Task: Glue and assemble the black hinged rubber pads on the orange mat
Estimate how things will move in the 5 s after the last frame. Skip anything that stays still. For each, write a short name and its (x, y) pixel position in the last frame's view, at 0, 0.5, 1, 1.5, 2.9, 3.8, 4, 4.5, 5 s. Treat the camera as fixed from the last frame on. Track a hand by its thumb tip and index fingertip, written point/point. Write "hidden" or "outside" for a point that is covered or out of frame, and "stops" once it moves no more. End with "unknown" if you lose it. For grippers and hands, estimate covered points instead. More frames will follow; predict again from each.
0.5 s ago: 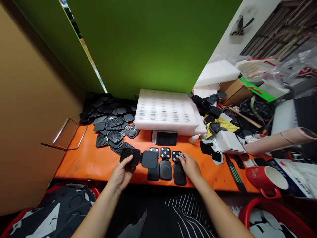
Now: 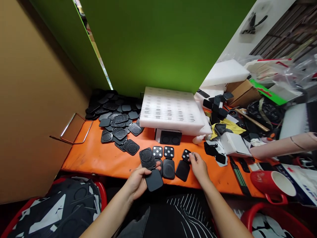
black hinged rubber pad: (151, 169) (151, 162) (150, 181) (155, 173) (156, 175) (153, 176) (153, 177) (149, 169) (155, 181)
stack of small silver magnets: (190, 156) (170, 161) (162, 163) hidden hidden (158, 175) (162, 180) (156, 178) (165, 197)
left hand: (150, 172)/(155, 160) (153, 161)/(157, 158) (152, 172)/(159, 166) (152, 185)/(157, 165) (152, 196)/(157, 167) (148, 183)/(157, 172) (148, 185)/(158, 173) (150, 171)/(153, 169) (152, 185)/(160, 179)
right hand: (190, 153)/(188, 155) (166, 164)/(164, 163) (159, 166)/(159, 163) (158, 168)/(158, 173) (158, 167)/(159, 175) (157, 169)/(159, 178) (157, 168)/(158, 177) (153, 170)/(154, 179) (157, 173)/(158, 182)

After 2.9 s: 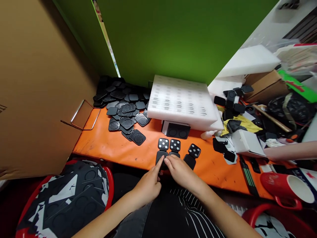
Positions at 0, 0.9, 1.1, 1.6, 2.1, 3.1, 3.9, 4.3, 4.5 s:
black hinged rubber pad: (162, 167) (160, 168) (160, 168) (156, 160) (161, 173) (150, 151) stops
black hinged rubber pad: (135, 136) (135, 136) (135, 136) (135, 136) (135, 136) (136, 134) (137, 135) (154, 149) (161, 146)
stack of small silver magnets: hidden (164, 167) (168, 172) (162, 170) (170, 188) (180, 165) (162, 153) (166, 158) (165, 158)
left hand: (157, 186)/(163, 159) (154, 173)/(163, 164) (153, 175)/(164, 165) (156, 162)/(159, 161) (158, 176)/(166, 171) (131, 139)/(139, 129) (145, 151)/(155, 150) (147, 154)/(153, 150) (149, 154)/(152, 149)
right hand: (164, 159)/(165, 167) (164, 161)/(165, 169) (163, 160)/(164, 169) (160, 162)/(160, 170) (162, 165)/(164, 174) (179, 156)/(177, 163) (161, 155)/(159, 156) (161, 156)/(162, 161) (160, 157)/(162, 160)

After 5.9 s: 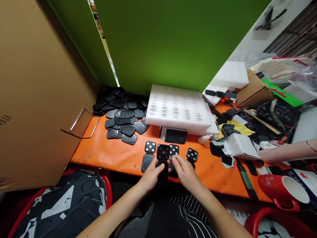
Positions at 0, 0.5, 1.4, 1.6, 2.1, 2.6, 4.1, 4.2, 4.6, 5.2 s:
black hinged rubber pad: (163, 161) (166, 165) (167, 170) (167, 172) (166, 176) (162, 173) (164, 175) (164, 175) (161, 168) (180, 186)
stack of small silver magnets: (172, 157) hidden hidden hidden hidden (173, 166) hidden hidden (165, 175) (185, 169)
left hand: (166, 164)/(167, 156) (160, 179)/(167, 156) (166, 189)/(169, 158) (166, 192)/(168, 159) (165, 195)/(170, 165) (165, 178)/(168, 170) (159, 180)/(169, 171) (162, 177)/(169, 170) (161, 170)/(165, 166) (176, 182)/(182, 179)
right hand: (171, 159)/(168, 162) (166, 164)/(168, 167) (166, 168)/(169, 175) (171, 161)/(170, 170) (172, 163)/(173, 172) (174, 165)/(172, 172) (169, 167)/(170, 176) (170, 166)/(170, 175) (164, 170)/(166, 179) (184, 165)/(183, 172)

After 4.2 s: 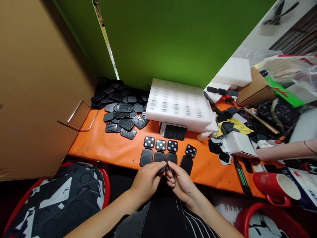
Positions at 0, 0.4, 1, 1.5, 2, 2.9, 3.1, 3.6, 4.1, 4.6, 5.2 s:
black hinged rubber pad: (163, 169) (160, 163) (179, 181) (206, 168) (199, 166) (197, 162) stops
black hinged rubber pad: (127, 133) (127, 133) (127, 133) (127, 133) (127, 133) (127, 133) (127, 133) (127, 133) (126, 138) (116, 139) (163, 164)
stack of small silver magnets: hidden (164, 169) (184, 164) (198, 166) (207, 166) (205, 162) (205, 162) (210, 160) (204, 160) (198, 154) (181, 150)
left hand: (161, 171)/(168, 165) (160, 164)/(164, 161) (175, 177)/(180, 174) (194, 177)/(197, 162) (192, 178)/(189, 160) (191, 175)/(188, 155) (191, 175)/(188, 154) (142, 142)/(140, 137) (133, 142)/(129, 135) (121, 143)/(113, 133) (159, 161)/(169, 168)
right hand: (169, 161)/(169, 170) (163, 165)/(165, 174) (183, 161)/(182, 168) (208, 166)/(209, 174) (201, 164)/(205, 171) (200, 160)/(203, 167) (200, 161)/(202, 165) (206, 157)/(205, 159) (199, 157)/(198, 159) (198, 156)/(194, 154) (175, 149)/(175, 155)

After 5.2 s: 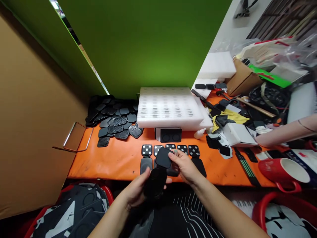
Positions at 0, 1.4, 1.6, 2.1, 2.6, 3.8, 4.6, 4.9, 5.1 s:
black hinged rubber pad: (159, 171) (165, 163) (165, 165) (166, 165) (168, 167) (166, 178) (162, 177) (168, 187) (170, 188)
stack of small silver magnets: (175, 153) hidden hidden hidden hidden hidden (170, 185) (176, 193) (180, 193)
left hand: (153, 169)/(166, 174) (164, 176)/(165, 154) (164, 177)/(164, 153) (167, 179)/(165, 155) (173, 182)/(167, 160) (163, 183)/(170, 170) (164, 178)/(166, 176) (166, 190)/(172, 182) (168, 191)/(176, 184)
right hand: (168, 154)/(171, 159) (164, 164)/(166, 169) (167, 163)/(167, 166) (167, 166)/(167, 170) (170, 160)/(170, 168) (168, 172)/(172, 181) (166, 179)/(167, 185) (170, 180)/(171, 188) (172, 180)/(174, 188)

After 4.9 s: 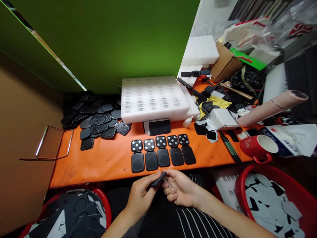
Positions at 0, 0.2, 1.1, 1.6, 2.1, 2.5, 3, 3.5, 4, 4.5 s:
black hinged rubber pad: (158, 179) (161, 180) (161, 170) (197, 154) (198, 149) stops
stack of small silver magnets: (167, 183) (172, 182) (186, 177) hidden hidden hidden hidden hidden hidden hidden
small white glue bottle: (188, 122) (188, 122) (188, 122) (188, 122) (188, 122) (197, 124) (206, 134) (205, 133) (205, 133) (206, 136)
left hand: (157, 182)/(163, 174) (160, 183)/(166, 175) (163, 164)/(164, 163) (189, 162)/(189, 152) (203, 173)/(201, 155) (201, 171)/(200, 155) unknown
right hand: (161, 172)/(162, 179) (163, 171)/(165, 179) (184, 170)/(185, 177) (200, 153)/(196, 153) (201, 125)/(195, 125) (197, 120)/(197, 122) (206, 128)/(204, 131) (206, 128)/(204, 131) (206, 127)/(203, 131) (206, 130)/(204, 133)

